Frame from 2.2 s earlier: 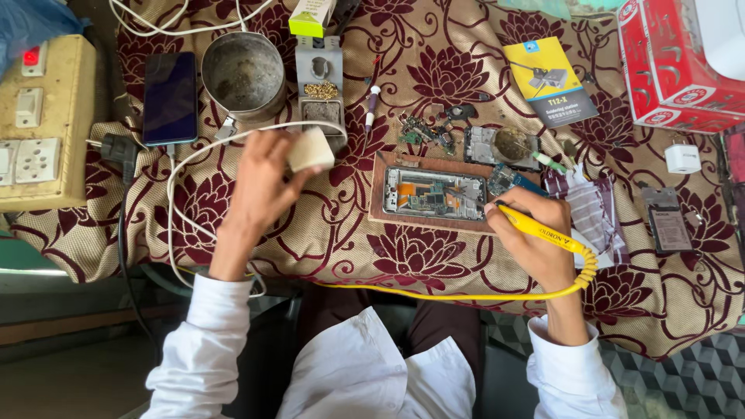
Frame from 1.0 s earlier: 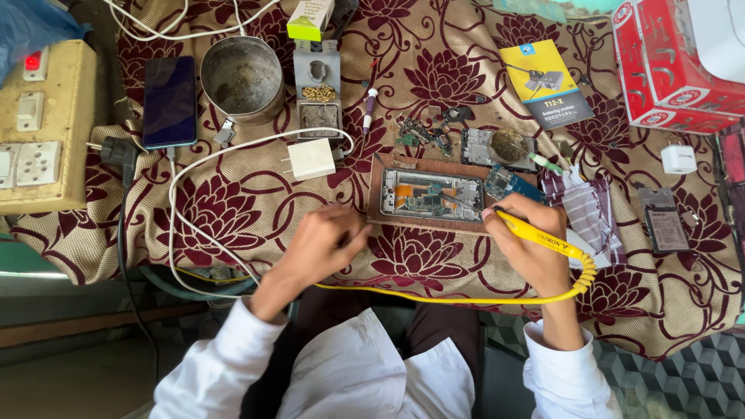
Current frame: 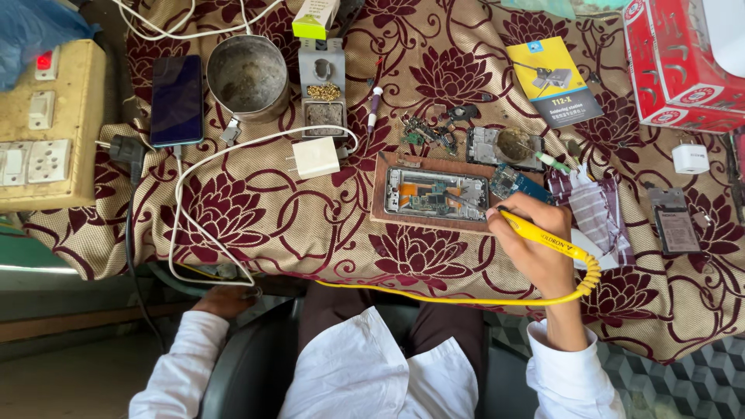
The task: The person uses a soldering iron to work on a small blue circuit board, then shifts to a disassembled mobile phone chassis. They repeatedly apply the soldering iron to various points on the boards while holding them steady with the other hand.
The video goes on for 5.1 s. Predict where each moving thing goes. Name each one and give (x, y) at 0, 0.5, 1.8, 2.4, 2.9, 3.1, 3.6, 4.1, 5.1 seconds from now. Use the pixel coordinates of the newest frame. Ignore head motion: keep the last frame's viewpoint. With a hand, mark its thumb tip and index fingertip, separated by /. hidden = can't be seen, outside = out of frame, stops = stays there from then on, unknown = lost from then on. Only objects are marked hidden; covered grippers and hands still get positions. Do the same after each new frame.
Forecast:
yellow soldering iron: (538, 234) (538, 234) (537, 232) (543, 232) (541, 233) (538, 232) (548, 231) (546, 232) (544, 220)
left hand: (261, 299)/(262, 282) (151, 244)/(125, 237) (165, 284)/(178, 276) (55, 127)/(22, 105) (95, 115)/(41, 85) (131, 122)/(73, 81) (410, 223)/(405, 165) (417, 221)/(411, 169) (417, 219)/(412, 186)

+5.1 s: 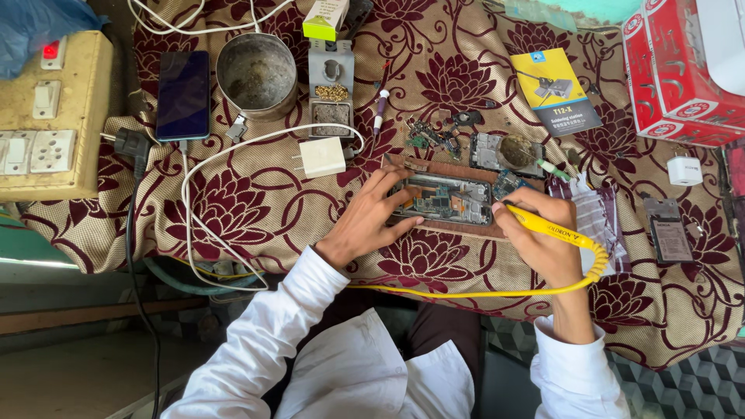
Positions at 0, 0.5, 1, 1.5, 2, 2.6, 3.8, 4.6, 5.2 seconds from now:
white charger with cable: (322, 156) (322, 156) (322, 156) (322, 156) (322, 156) (322, 156) (322, 156) (303, 144) (211, 129)
left hand: (420, 224)/(416, 191) (422, 225)/(411, 168) (421, 226)/(412, 168) (422, 225)/(413, 168) (423, 226)/(415, 172) (423, 225)/(416, 174) (423, 224)/(415, 172) (314, 162)/(298, 123) (228, 133)/(190, 102)

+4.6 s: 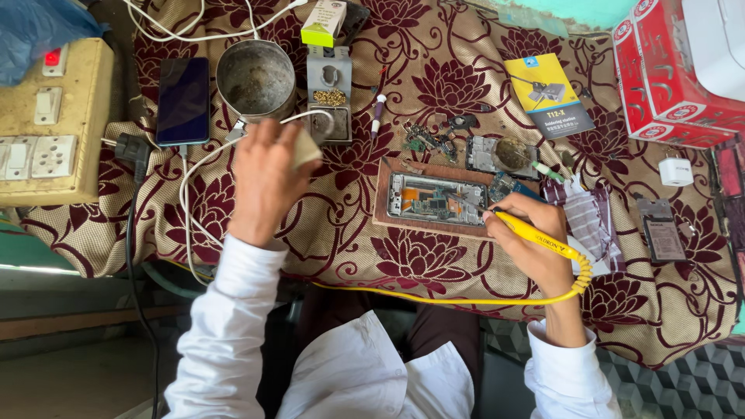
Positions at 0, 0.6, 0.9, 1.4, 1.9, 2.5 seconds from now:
white charger with cable: (300, 148) (209, 133) (178, 138) (152, 146) (149, 137) (188, 129)
left hand: (311, 166)/(294, 126) (225, 138)/(188, 107) (195, 143)/(160, 115) (158, 141)/(122, 124) (154, 141)/(107, 117) (200, 146)/(187, 105)

